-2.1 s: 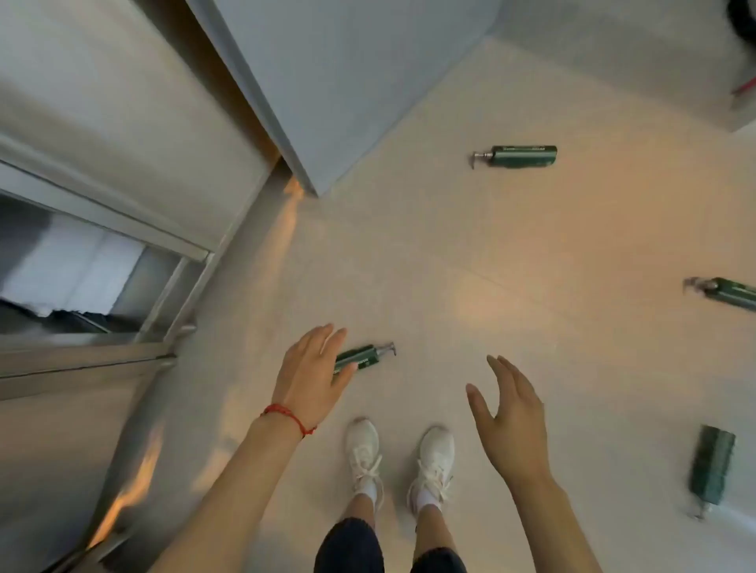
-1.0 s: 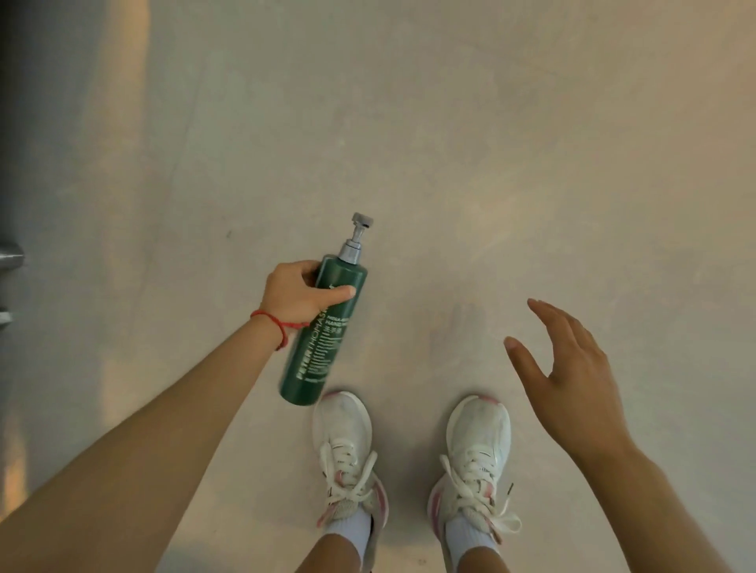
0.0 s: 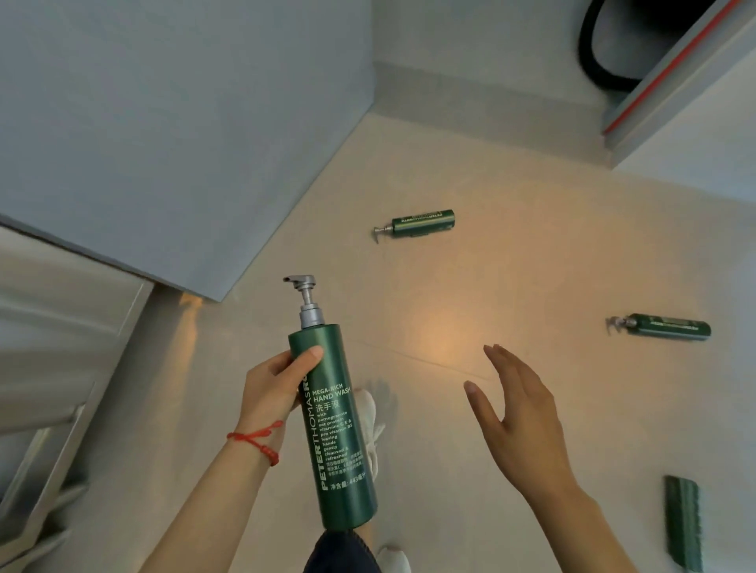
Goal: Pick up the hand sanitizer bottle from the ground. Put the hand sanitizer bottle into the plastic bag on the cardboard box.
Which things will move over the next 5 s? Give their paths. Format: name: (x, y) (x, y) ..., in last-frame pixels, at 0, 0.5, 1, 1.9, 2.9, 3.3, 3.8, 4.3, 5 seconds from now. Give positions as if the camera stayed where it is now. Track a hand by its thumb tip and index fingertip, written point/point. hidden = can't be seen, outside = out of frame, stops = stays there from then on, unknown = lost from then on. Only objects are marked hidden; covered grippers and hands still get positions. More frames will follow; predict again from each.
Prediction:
green pump bottle: (332, 423) (365, 263) (366, 182) (359, 233) (428, 30) (582, 27) outside outside hidden
green pump bottle: (422, 223) (422, 223) (422, 223) (418, 224) (556, 71) (739, 149) outside hidden hidden
left hand: (321, 348)/(323, 352) (357, 214)/(358, 217) (356, 152)/(356, 164) (356, 212)/(358, 214) outside outside outside unknown
right hand: (470, 383)/(484, 347) (452, 203)/(463, 188) (430, 170)/(434, 162) (402, 209)/(404, 208) outside/(576, 28) outside outside unknown

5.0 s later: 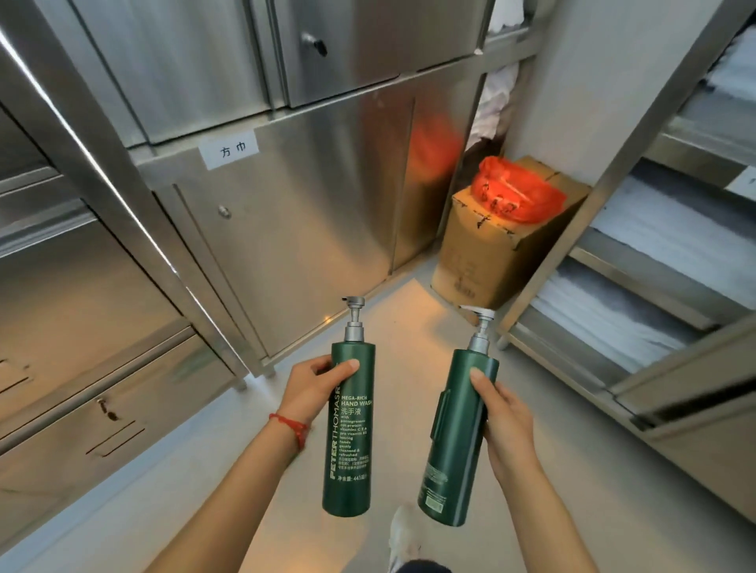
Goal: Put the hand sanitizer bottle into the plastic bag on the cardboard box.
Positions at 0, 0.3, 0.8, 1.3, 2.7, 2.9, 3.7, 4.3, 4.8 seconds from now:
green pump bottle: (350, 426) (388, 333) (419, 225) (474, 181) (519, 186) (521, 187) (518, 191) (520, 187) (519, 185)
green pump bottle: (457, 435) (486, 326) (490, 240) (533, 196) (542, 194) (541, 195) (539, 199) stops
left hand: (357, 362)/(355, 362) (400, 261)/(400, 260) (440, 156)/(440, 153) (498, 122)/(499, 114) (532, 158)/(533, 145) (533, 161)/(537, 145) (529, 161)/(531, 151) (526, 156)/(525, 149) (510, 154)/(506, 146)
right hand: (465, 373)/(462, 376) (497, 260)/(495, 266) (510, 175)/(509, 182) (549, 136)/(553, 142) (539, 162)/(560, 155) (538, 165)/(559, 153) (536, 162)/(555, 160) (541, 160)/(559, 160) (538, 154)/(550, 152)

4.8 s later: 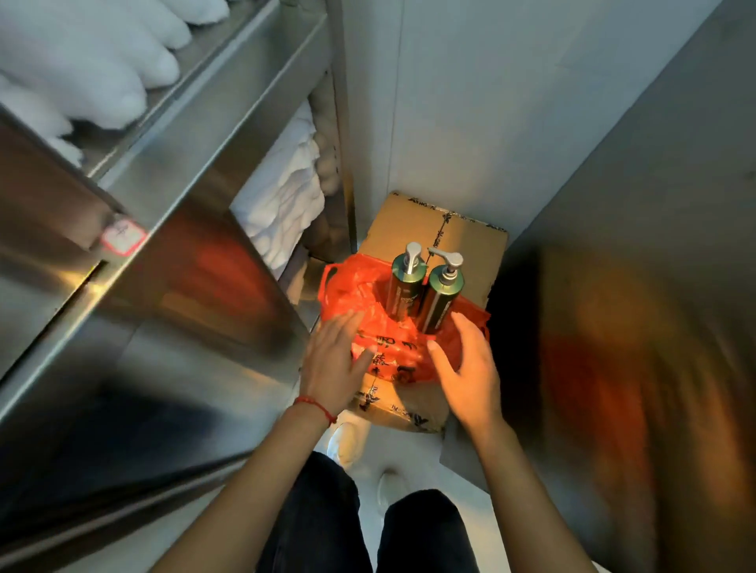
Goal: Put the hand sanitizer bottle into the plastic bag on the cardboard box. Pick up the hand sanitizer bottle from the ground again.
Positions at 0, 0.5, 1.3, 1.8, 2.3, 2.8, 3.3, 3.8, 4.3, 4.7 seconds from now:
left hand: (372, 344)/(358, 310) (281, 492)/(249, 456) outside unknown
right hand: (431, 342)/(451, 311) (367, 460)/(372, 403) outside outside outside outside outside outside outside outside

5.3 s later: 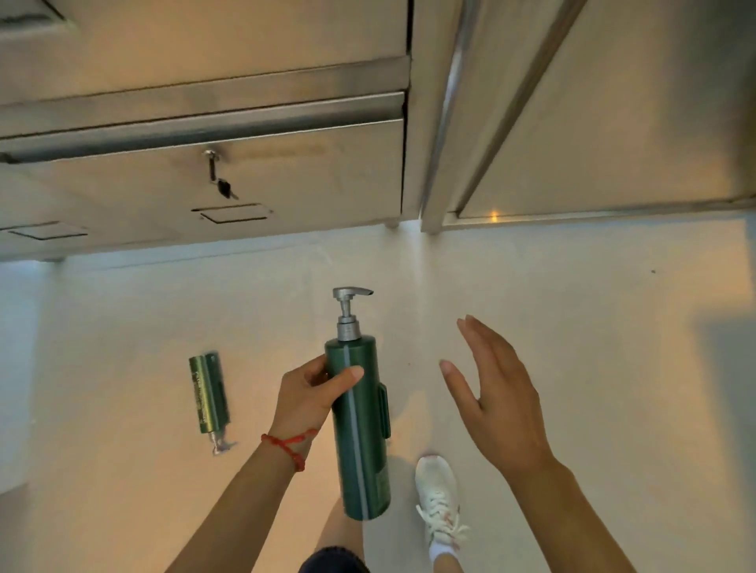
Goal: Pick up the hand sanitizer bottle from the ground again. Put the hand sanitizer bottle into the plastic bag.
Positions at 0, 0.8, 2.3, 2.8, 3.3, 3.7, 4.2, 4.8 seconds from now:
green pump bottle: (358, 425) outside outside outside hidden hidden hidden hidden
green pump bottle: (209, 392) (209, 392) (100, 455) outside hidden hidden hidden hidden
left hand: (362, 369)/(359, 358) outside (25, 562)/(33, 557) outside unknown
right hand: (442, 362)/(454, 316) (70, 490)/(68, 447) (42, 475)/(47, 470) outside unknown

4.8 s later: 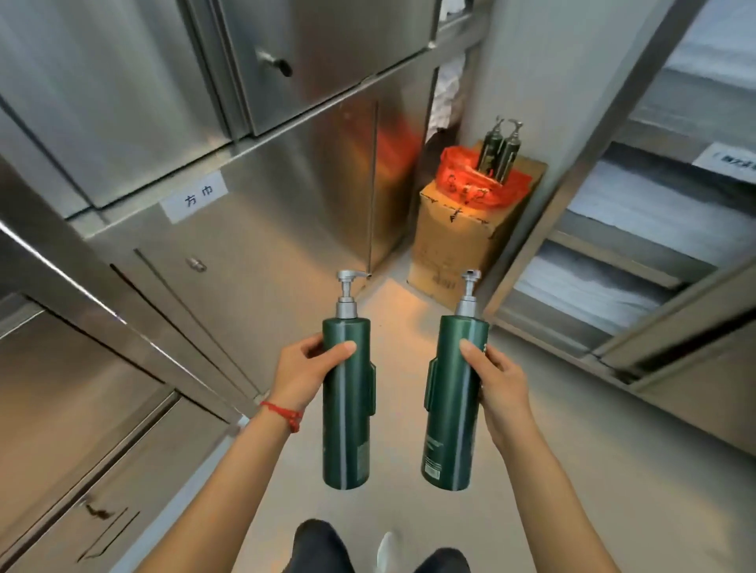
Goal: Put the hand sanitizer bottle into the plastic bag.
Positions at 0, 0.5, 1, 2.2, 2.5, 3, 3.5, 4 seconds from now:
green pump bottle: (346, 402) (399, 236) (451, 158) (478, 104) (475, 113) (471, 129) (471, 141) (475, 139)
green pump bottle: (454, 402) (473, 240) (509, 159) (518, 102) (518, 107) (508, 122) (502, 136) (500, 139)
left hand: (353, 343)/(348, 336) (411, 202)/(408, 199) (462, 137)/(463, 130) (484, 104)/(481, 91) (481, 116)/(476, 104) (477, 134)/(471, 124) (476, 148)/(474, 136) (479, 146)/(477, 135)
right hand: (456, 345)/(453, 338) (485, 216)/(485, 225) (516, 153)/(516, 156) (514, 116)/(533, 112) (511, 124)/(532, 120) (497, 138)/(516, 139) (490, 152)/(509, 152) (486, 158)/(505, 152)

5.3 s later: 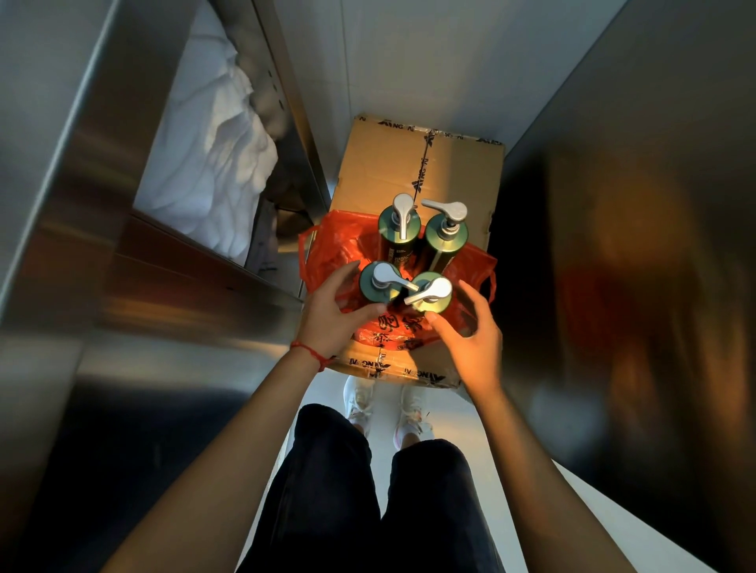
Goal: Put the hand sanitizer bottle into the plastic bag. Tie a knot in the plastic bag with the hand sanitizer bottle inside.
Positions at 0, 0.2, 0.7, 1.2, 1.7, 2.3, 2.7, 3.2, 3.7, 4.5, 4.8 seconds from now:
red plastic bag: (396, 284) (396, 284) (396, 284) (396, 272) (402, 260) (445, 242) (445, 242) (449, 229) (437, 235) (401, 215) (400, 215)
left hand: (383, 307)/(361, 260) (345, 297)/(330, 270) (307, 268)/(288, 260) (305, 241)/(308, 247) (313, 230)/(315, 226) (353, 170)/(360, 159) (400, 169)/(404, 144) (462, 152)/(479, 121) (468, 186)/(484, 156) (412, 136)/(418, 146) (406, 134)/(418, 139)
right hand: (429, 314)/(457, 281) (475, 318)/(490, 293) (482, 301)/(494, 297) (479, 295)/(489, 294) (511, 279)/(507, 276) (551, 200)/(545, 197) (489, 210)/(484, 202) (482, 175)/(484, 166) (456, 150)/(458, 138) (449, 174)/(453, 172) (427, 165)/(419, 162)

